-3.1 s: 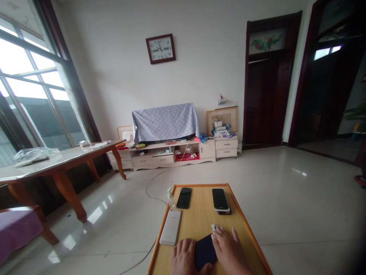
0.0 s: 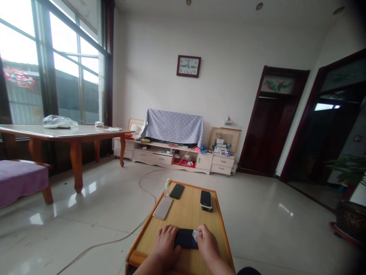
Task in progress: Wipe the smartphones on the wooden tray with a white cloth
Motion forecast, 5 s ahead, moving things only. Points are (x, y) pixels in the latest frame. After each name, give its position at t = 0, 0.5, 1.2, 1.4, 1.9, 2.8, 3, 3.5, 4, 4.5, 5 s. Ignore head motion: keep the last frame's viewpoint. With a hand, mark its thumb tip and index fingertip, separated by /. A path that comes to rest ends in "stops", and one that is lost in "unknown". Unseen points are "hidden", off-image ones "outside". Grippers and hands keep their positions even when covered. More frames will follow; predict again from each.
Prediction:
dark blue smartphone: (186, 238) (189, 238) (192, 233) (193, 232) (190, 235) (191, 240) stops
small white cloth: (196, 235) (187, 233) (185, 234) (188, 234) (196, 231) (199, 234) (195, 235) (199, 235) (203, 234) stops
left hand: (178, 249)/(180, 230) (180, 249)/(180, 234) (183, 244)/(181, 233) (184, 244)/(182, 233) (185, 248)/(182, 237) (188, 251)/(184, 235) (187, 249)/(184, 235) (188, 249)/(184, 235) stops
right hand: (201, 233)/(197, 233) (190, 241)/(186, 237) (186, 241)/(184, 236) (188, 236)/(187, 235) (193, 237)/(191, 234) (198, 238)/(194, 236) (194, 240)/(191, 239) (197, 239)/(193, 239) (201, 237)/(196, 237) (204, 237)/(199, 237) (200, 239)/(197, 237)

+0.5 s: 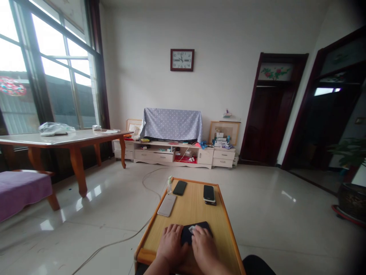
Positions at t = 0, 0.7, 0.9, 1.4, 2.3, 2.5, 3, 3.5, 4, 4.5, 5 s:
small white cloth: (192, 228) (190, 230) (193, 230) (200, 226) (204, 229) (200, 230) (203, 230) (207, 229) stops
left hand: (186, 245)/(185, 230) (188, 239)/(186, 229) (189, 239)/(187, 229) (190, 244)/(187, 233) (194, 246)/(189, 230) stops
right hand: (196, 237)/(191, 232) (191, 237)/(189, 232) (193, 232)/(192, 230) (198, 232)/(196, 229) (203, 232)/(199, 231) (199, 235)/(196, 234) (202, 234)/(198, 234) (205, 232)/(201, 232) (208, 231)/(204, 231) (205, 233)/(202, 232) (204, 231)/(201, 231)

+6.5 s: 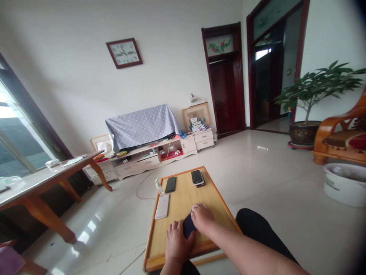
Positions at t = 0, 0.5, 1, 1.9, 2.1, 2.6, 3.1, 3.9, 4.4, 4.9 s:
small white cloth: (193, 208) (193, 208) (192, 218) (190, 224) (199, 212) (200, 213) (199, 214) (191, 225) (192, 221) (198, 211)
right hand: (192, 212)/(191, 213) (192, 213)/(190, 213) (193, 221)/(190, 223) (190, 229)/(188, 228) (197, 216)/(195, 218) (199, 216)/(197, 218) (198, 218)/(195, 221) (190, 231)/(190, 231) (191, 228)/(191, 225) (197, 214)/(196, 214)

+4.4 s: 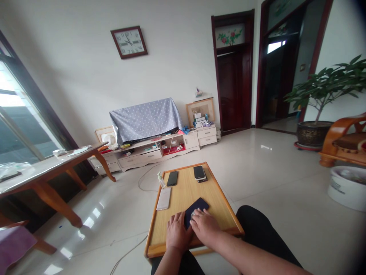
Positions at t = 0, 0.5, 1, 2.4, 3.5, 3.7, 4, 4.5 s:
small white cloth: (193, 215) (200, 205) (186, 221) (184, 214) (191, 210) (188, 216) (191, 212) (197, 208)
right hand: (192, 220)/(192, 218) (198, 207)/(197, 207) (186, 225)/(183, 223) (184, 215)/(181, 214) (190, 213)/(188, 214) (189, 217)/(185, 217) (191, 216)/(189, 217) (195, 211)/(193, 213)

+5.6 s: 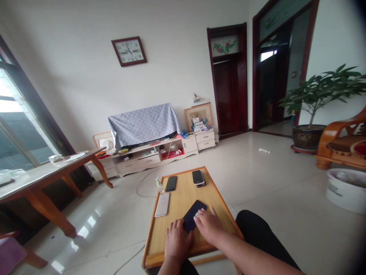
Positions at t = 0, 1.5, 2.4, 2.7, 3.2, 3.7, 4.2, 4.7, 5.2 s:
small white cloth: (198, 214) (188, 223) (189, 217) (190, 212) (189, 210) (192, 206) (193, 208) (194, 209) (194, 211)
right hand: (196, 216)/(195, 219) (187, 231)/(184, 226) (189, 223)/(187, 223) (189, 219)/(188, 220) (190, 216)/(189, 216) (192, 214)/(189, 213) (194, 214)/(191, 214) (195, 213)/(194, 214) (195, 217)/(193, 218)

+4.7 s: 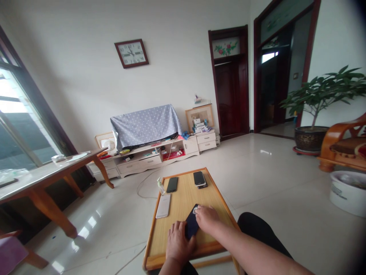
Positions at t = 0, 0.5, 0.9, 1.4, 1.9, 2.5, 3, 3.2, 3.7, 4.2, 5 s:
small white cloth: (196, 210) (196, 212) (190, 221) (189, 220) (187, 218) (192, 216) (195, 215) (197, 214) (196, 218) (196, 221) (198, 221)
right hand: (197, 214)/(195, 216) (196, 219)/(194, 220) (191, 225)/(189, 226) (190, 225)/(190, 227) (188, 222)/(187, 224) (192, 222)/(190, 224) (196, 220)/(195, 223) (196, 222)/(194, 218) (196, 224)/(194, 222) (195, 225)/(195, 226) (197, 221)/(198, 227)

